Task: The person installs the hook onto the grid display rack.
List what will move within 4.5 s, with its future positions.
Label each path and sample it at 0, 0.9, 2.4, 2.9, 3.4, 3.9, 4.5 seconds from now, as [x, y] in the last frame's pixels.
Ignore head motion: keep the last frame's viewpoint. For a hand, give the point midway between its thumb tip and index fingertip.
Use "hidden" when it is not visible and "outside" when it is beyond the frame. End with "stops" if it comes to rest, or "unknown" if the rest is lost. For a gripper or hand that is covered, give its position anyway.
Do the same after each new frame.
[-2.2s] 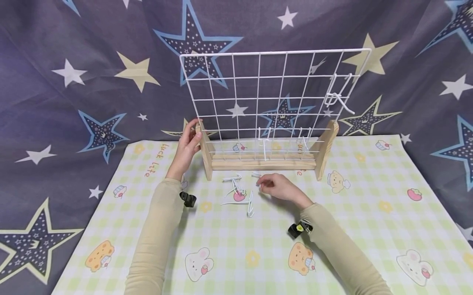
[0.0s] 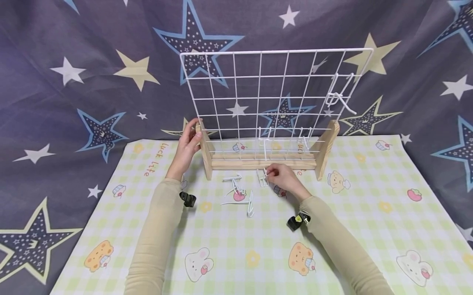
small white wire hook: [262, 176] [265, 177] [278, 163] [277, 155] [279, 142] [282, 130] [283, 124]
right hand: [260, 176] [263, 173] [278, 164] [278, 155] [280, 142] [283, 131] [283, 124]

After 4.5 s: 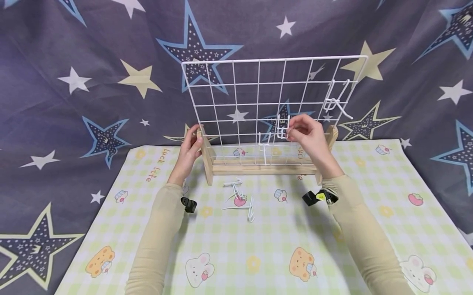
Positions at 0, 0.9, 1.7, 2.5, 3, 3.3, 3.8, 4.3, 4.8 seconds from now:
right hand: [283, 129] [284, 126] [286, 132] [286, 141] [282, 151] [277, 159] [267, 170] [253, 183] [244, 189]

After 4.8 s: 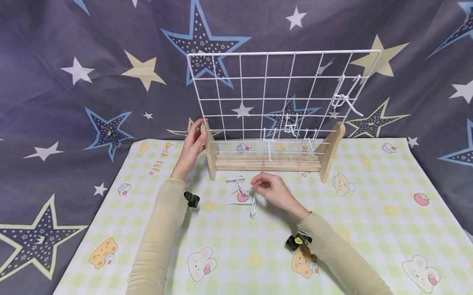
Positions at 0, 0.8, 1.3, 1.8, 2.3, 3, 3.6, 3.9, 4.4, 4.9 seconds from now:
large white wire hook: [251, 204] [251, 204] [250, 207] [251, 216] [249, 212] [246, 203] [242, 213] [239, 204] [239, 196] [237, 187]
right hand: [247, 186] [237, 190] [232, 200] [236, 206] [238, 199] [239, 193] [237, 200] [237, 193] [236, 182] [234, 173]

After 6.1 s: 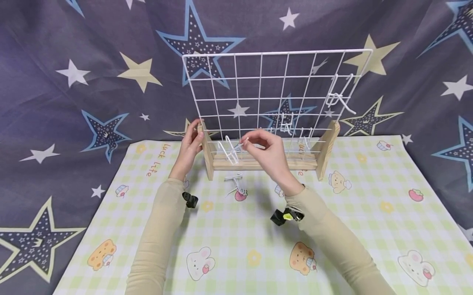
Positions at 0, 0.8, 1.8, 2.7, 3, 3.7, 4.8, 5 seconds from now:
large white wire hook: [231, 152] [226, 135] [218, 115] [205, 94] [205, 90] [203, 89] [205, 94] [205, 93]
right hand: [237, 141] [234, 123] [223, 101] [193, 71] [194, 70] [188, 100] [191, 113] [189, 112]

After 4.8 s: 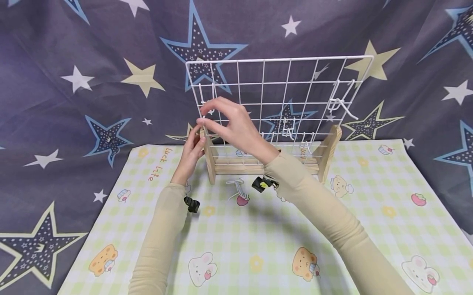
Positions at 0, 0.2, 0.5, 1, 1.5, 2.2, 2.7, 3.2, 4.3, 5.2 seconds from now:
right hand: [194, 118] [193, 117] [193, 117] [194, 119] [203, 127] [213, 143] [219, 155] [222, 168] [225, 182] [233, 188]

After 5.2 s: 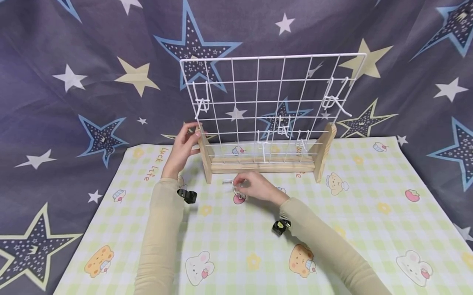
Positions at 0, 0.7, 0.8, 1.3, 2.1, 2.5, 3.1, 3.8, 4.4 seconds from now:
small white wire hook: [239, 194] [247, 195] [247, 195] [247, 195] [247, 193] [246, 194] [243, 193] [238, 185] [236, 177]
right hand: [229, 187] [239, 190] [240, 191] [242, 192] [245, 189] [244, 190] [240, 188] [235, 181] [232, 175]

